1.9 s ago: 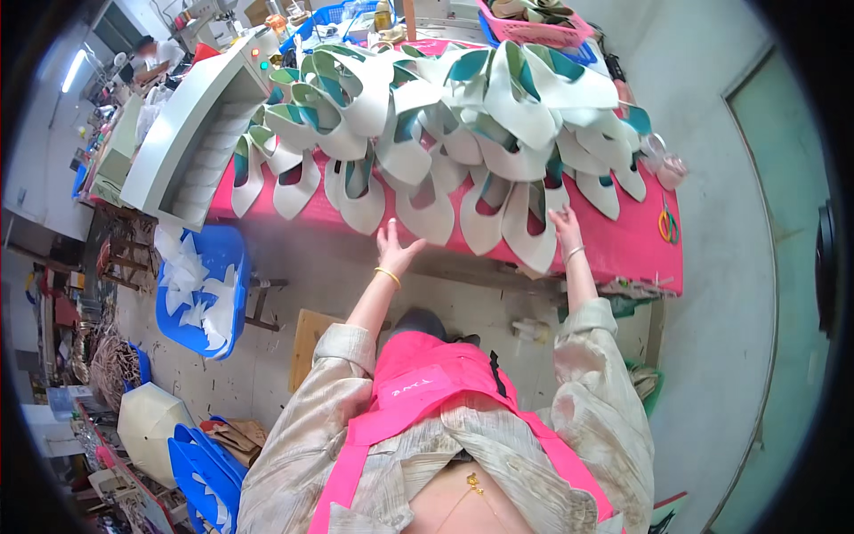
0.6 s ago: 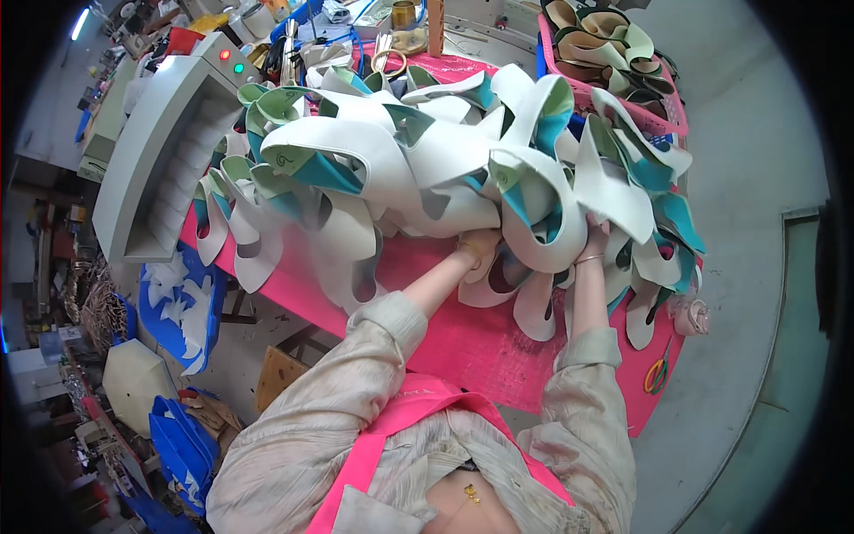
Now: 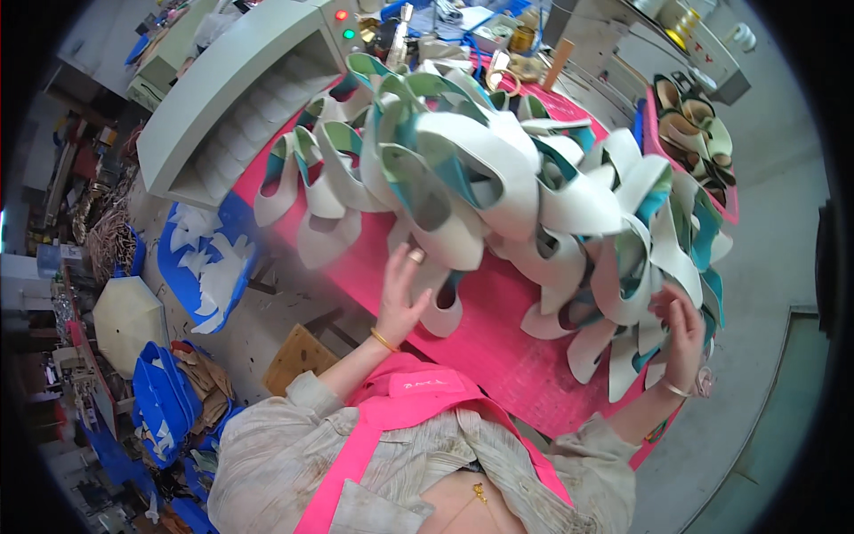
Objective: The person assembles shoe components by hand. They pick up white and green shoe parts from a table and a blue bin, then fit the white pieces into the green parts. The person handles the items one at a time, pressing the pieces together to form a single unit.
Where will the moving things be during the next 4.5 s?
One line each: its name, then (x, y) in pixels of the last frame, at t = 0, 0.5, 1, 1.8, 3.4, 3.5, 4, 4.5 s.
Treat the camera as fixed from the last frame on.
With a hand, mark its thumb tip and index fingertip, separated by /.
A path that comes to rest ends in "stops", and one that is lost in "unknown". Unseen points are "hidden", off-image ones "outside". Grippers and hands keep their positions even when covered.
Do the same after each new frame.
pile of white and green shoe uppers: (514, 207) (453, 179) (511, 186) (462, 158) (525, 157) stops
left hand: (427, 291)/(418, 251) (418, 243)/(381, 191) (470, 210)/(456, 157) (385, 159)/(397, 147) (280, 163)/(297, 171) (281, 192)/(300, 201) (284, 311)/(297, 314) (260, 327)/(265, 335)
right hand: (675, 302)/(666, 287) (480, 101)/(494, 70) (553, 109)/(555, 115) (409, 65)/(384, 44) (322, 139)/(320, 129) (295, 181)/(304, 179) (273, 283)/(277, 305) (245, 303)/(256, 319)

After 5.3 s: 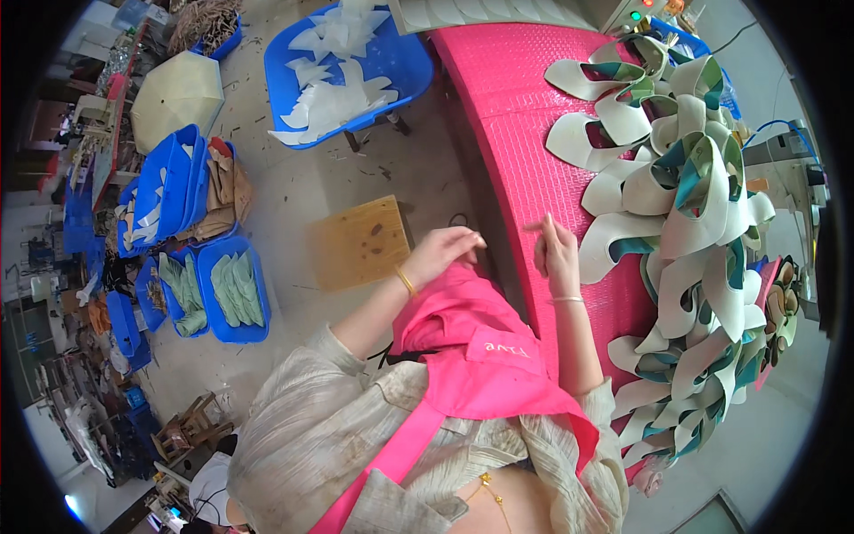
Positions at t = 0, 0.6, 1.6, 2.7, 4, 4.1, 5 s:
wooden stool: (359, 243) (356, 266) (371, 222) hidden hidden hidden hidden
left hand: (473, 237)/(478, 247) (423, 293)/(427, 289) (416, 252)/(428, 246) (512, 79)/(526, 81) (597, 61)/(610, 59) (535, 95)/(553, 99) (395, 173)/(395, 173)
right hand: (542, 219)/(527, 225) (518, 247)/(531, 224) (519, 239)/(530, 216) (514, 231)/(527, 208) (492, 339)/(496, 337) (425, 340)/(422, 343) unknown

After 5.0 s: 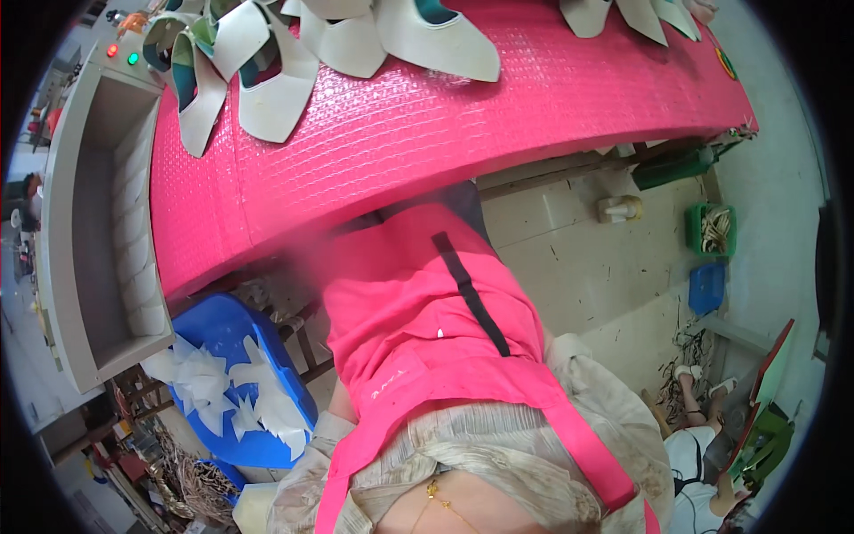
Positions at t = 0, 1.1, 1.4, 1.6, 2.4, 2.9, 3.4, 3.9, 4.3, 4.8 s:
large bunch of translucent white pieces: (194, 378) (194, 378) (194, 378) (194, 378) (194, 378) (194, 378) (198, 386) (187, 392) (169, 429) (229, 403)
left hand: (356, 327)/(357, 325) (292, 263)/(292, 254) (260, 255)/(265, 247) (272, 276)/(276, 267) (272, 363)/(272, 352) (262, 413)/(251, 414) (256, 416)/(245, 416) (220, 441)/(218, 439) (212, 454)/(207, 448) (232, 424)/(233, 413)

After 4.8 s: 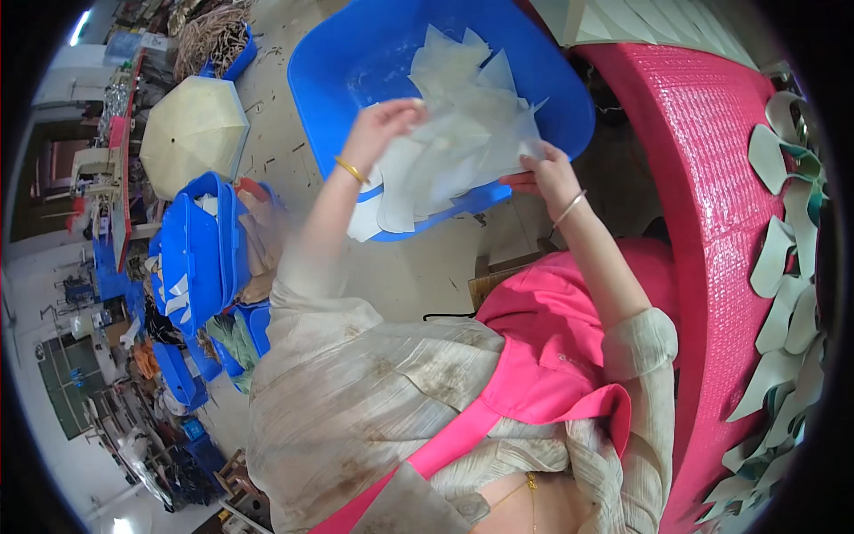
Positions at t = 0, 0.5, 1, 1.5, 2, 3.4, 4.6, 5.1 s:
white shoe upper with green lining: (778, 158) (778, 158) (778, 158) (778, 158) (778, 158) (778, 158) (760, 249) (705, 342)
large bunch of translucent white pieces: (460, 113) (453, 103) (441, 66) (417, 59) (367, 36) (537, 77) stops
small stack of translucent white pieces: hidden (561, 132) (573, 154) (537, 133) (637, 191) (724, 455) stops
left hand: (413, 109)/(422, 105) (454, 91)/(492, 121) (345, 52)/(383, 51) (343, 23)/(358, 23) (333, 40)/(347, 42) (803, 247)/(807, 257) (764, 282)/(775, 287) (741, 332)/(744, 316)
right hand: (517, 152)/(511, 144) (613, 150)/(588, 117) (634, 212)/(617, 182) (580, 182)/(566, 164) (666, 261)/(659, 244) (685, 485)/(698, 503) (786, 240)/(766, 220) (733, 376)/(729, 354)

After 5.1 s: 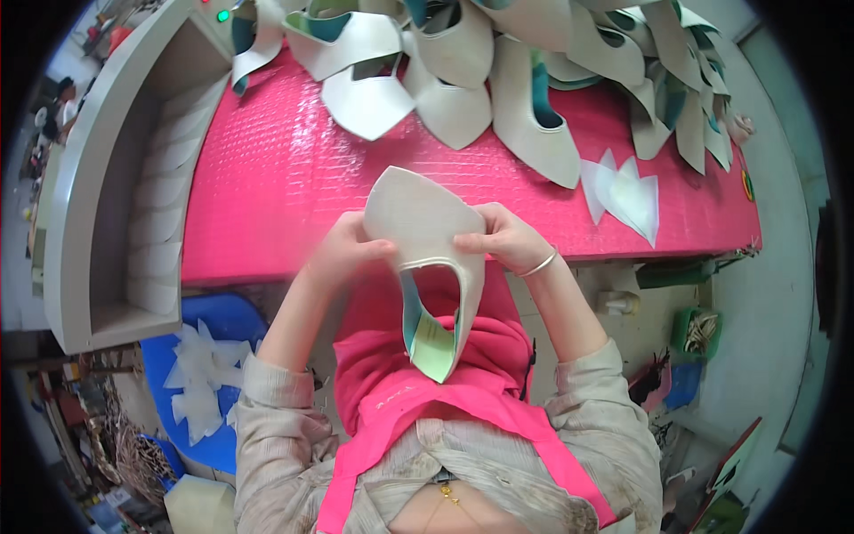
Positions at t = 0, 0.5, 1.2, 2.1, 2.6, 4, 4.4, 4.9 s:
white shoe upper with green lining: (427, 260) (415, 217) (423, 204) stops
small stack of translucent white pieces: (623, 194) (613, 195) (652, 224) (600, 321) (634, 208) stops
translucent white toe piece: hidden hidden hidden (679, 170) (725, 219) hidden hidden (614, 171)
left hand: (392, 235)/(399, 203) (385, 126)/(384, 139) (639, 172)/(637, 163) (636, 237)/(647, 225) (671, 143)/(641, 137) outside (176, 512)/(182, 524) (162, 366)/(163, 351)
right hand: (457, 240)/(437, 234) (606, 175)/(603, 145) (671, 208)/(669, 220) (710, 182)/(703, 179) (755, 251)/(751, 240) (357, 523)/(328, 505) (314, 514)/(334, 508) outside

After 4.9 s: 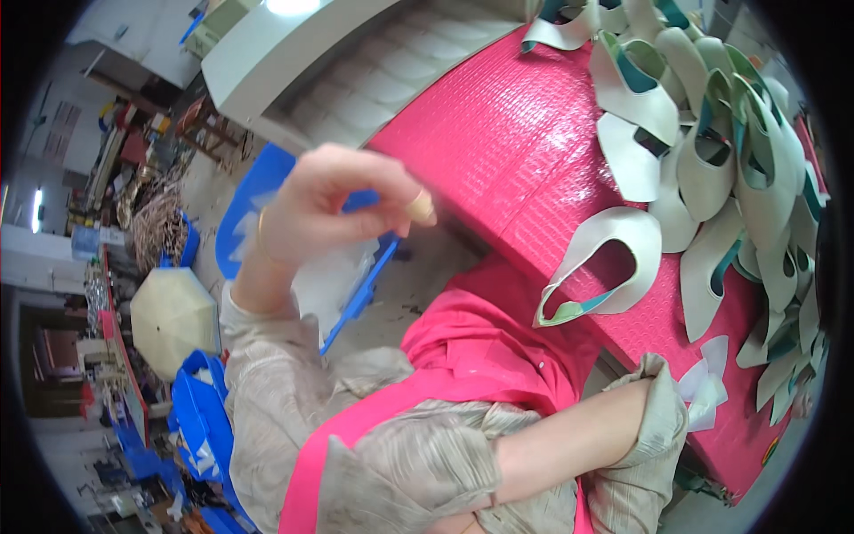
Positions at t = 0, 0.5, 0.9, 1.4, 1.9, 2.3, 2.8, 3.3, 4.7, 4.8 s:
white shoe upper with green lining: (607, 264) (607, 264) (607, 264) (607, 264) (607, 264) (607, 264) (607, 264) (607, 264) (561, 292) (561, 291)
small stack of translucent white pieces: (705, 384) (705, 384) (705, 384) (705, 384) (705, 384) (705, 384) (711, 407) (709, 391) (710, 350) (710, 350)
translucent white toe piece: (715, 352) (715, 352) (715, 352) (715, 352) (715, 352) (715, 352) (738, 371) (701, 392) (578, 256) (578, 255)
left hand: (393, 221)/(415, 213) (458, 244)/(472, 236) (477, 247)/(496, 248) (346, 525)/outside outside/(269, 530) (655, 409)/(660, 406) (698, 395)/(696, 384) (702, 387)/(696, 382) (556, 247)/(544, 254) (556, 245)/(542, 251)
right hand: (396, 490)/(379, 483) (387, 470)/(365, 462) (398, 463)/(370, 452) (441, 461)/(406, 446) outside (725, 378)/(736, 367) (738, 384)/(743, 379) (744, 368)/(752, 370) (599, 257)/(598, 272) (598, 257)/(598, 272)

